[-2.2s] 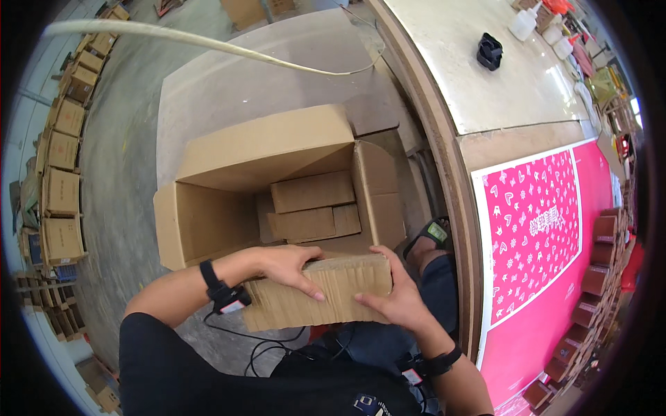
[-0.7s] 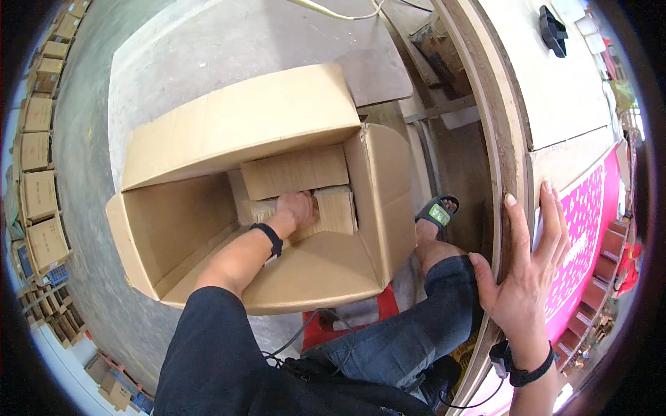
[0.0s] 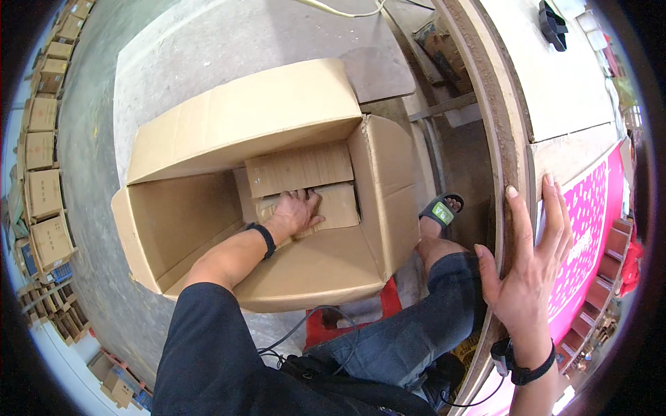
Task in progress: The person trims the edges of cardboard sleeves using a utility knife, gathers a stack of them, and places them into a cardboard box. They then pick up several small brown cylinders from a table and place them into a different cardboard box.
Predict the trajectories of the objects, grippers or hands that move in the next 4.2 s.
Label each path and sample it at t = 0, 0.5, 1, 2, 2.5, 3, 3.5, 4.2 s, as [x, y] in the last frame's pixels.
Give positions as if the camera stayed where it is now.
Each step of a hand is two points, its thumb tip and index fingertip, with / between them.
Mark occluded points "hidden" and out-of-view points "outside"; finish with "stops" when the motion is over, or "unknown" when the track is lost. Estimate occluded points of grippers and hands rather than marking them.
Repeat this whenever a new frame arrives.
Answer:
left hand: [321, 218]/[309, 197] [316, 217]/[316, 195] [339, 215]/[349, 202] [259, 209]/[262, 206] [246, 211]/[249, 209] [253, 210]/[260, 205] [256, 208]/[265, 205] [263, 202]/[268, 206]

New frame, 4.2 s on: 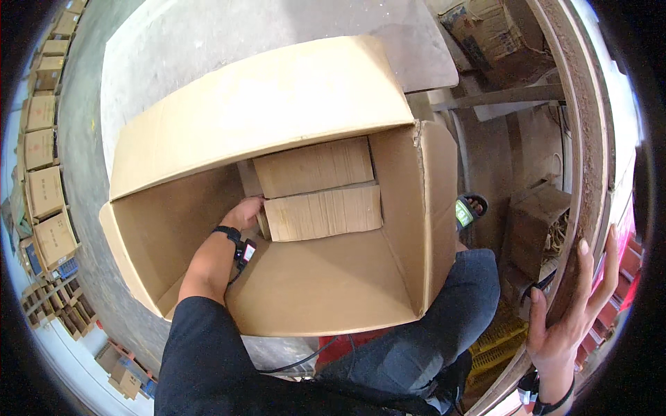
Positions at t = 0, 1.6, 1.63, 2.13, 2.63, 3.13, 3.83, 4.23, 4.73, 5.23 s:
single flat cardboard sleeve: [262, 223] hidden hidden hidden [257, 228] [237, 218] [322, 212] [322, 211] [321, 202] hidden
left hand: [267, 198]/[272, 201] [254, 201]/[264, 203] [256, 200]/[266, 201] [257, 201]/[265, 201] [261, 210]/[258, 206] [217, 208]/[214, 205] [281, 215]/[294, 182] [315, 218]/[330, 184] [333, 217]/[348, 191] [365, 171]/[366, 142]
right hand: [552, 287]/[591, 237] [552, 294]/[589, 244] [551, 294]/[588, 243] [551, 292]/[587, 242] [547, 291]/[582, 238] [546, 290]/[581, 235] [545, 282]/[574, 228] [549, 288]/[577, 232] [531, 282]/[560, 226] [507, 296]/[573, 249]

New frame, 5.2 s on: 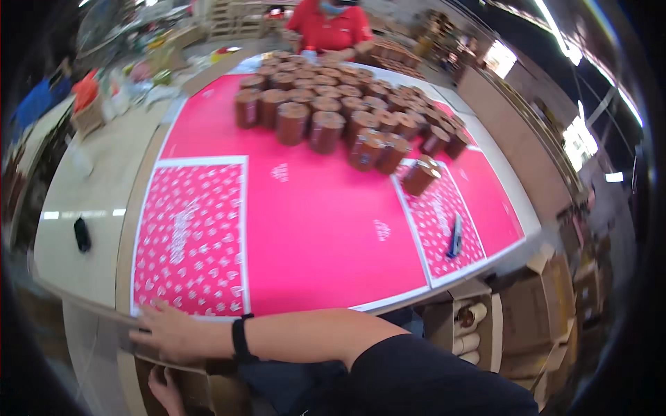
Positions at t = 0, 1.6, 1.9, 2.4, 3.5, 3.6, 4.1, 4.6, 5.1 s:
bunch of three brown cylinders: [392, 155] [377, 118] [374, 108] hidden [384, 108] stops
brown cylinder in cardboard sleeve: hidden hidden hidden hidden [493, 328] [495, 319] [438, 243] [417, 242] [400, 233]
brown cylinder in cardboard sleeve: hidden hidden hidden hidden [527, 331] [527, 331] [449, 371] [453, 372] [496, 213]
left hand: [167, 371]/[157, 365] [365, 133]/[333, 106] [363, 122]/[327, 99] [354, 156]/[342, 125] [451, 344]/[473, 299] [453, 346]/[476, 302] [405, 278]/[395, 233] [396, 279]/[383, 237] [370, 272]/[347, 232]
right hand: [161, 354]/[132, 331] [381, 134]/[404, 126] [379, 125]/[404, 120] [502, 219]/[503, 206] [465, 344]/[495, 334] [461, 344]/[488, 324] [436, 372]/[451, 374] [445, 373]/[461, 375] [483, 217]/[499, 203]

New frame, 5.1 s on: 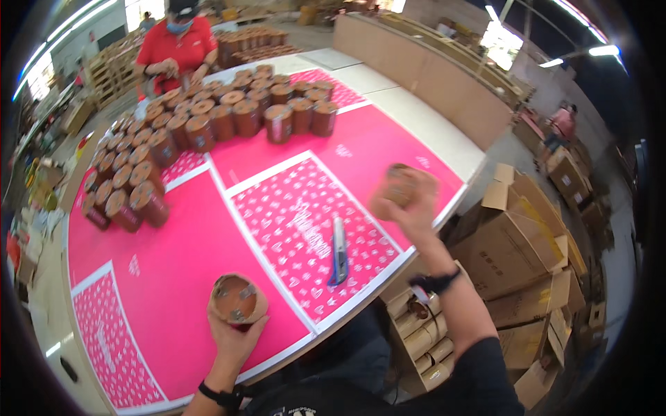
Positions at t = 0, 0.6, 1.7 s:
brown cylinder in cardboard sleeve: [237, 301] [280, 181] [333, 173]
brown cylinder in cardboard sleeve: [399, 190] [316, 163] [316, 163]
brown cylinder in cardboard sleeve: [423, 306] hidden [403, 328]
left hand: [261, 321]/[215, 293] [281, 199]/[256, 168] [338, 300]/[327, 252]
right hand: [380, 204]/[399, 175] [425, 262]/[429, 248] [424, 328]/[440, 308]

